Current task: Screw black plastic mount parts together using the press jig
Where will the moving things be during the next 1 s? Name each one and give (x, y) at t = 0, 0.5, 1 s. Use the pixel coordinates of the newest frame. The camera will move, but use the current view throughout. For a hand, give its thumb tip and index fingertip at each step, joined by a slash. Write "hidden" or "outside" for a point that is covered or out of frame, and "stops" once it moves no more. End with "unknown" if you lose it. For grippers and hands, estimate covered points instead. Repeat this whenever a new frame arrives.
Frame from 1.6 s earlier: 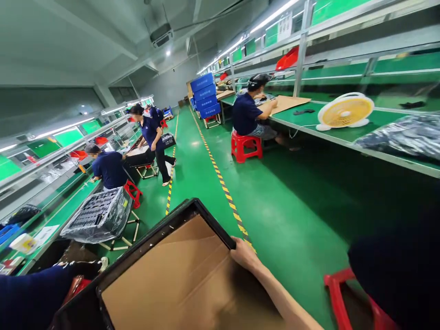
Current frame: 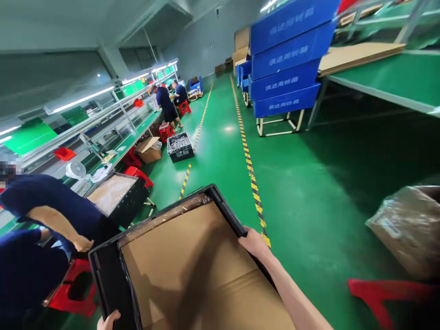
black plastic crate with cardboard liner: (196, 275) (195, 193) (190, 161)
right hand: (241, 236)/(234, 227) (218, 168)/(215, 167) (207, 145)/(205, 146)

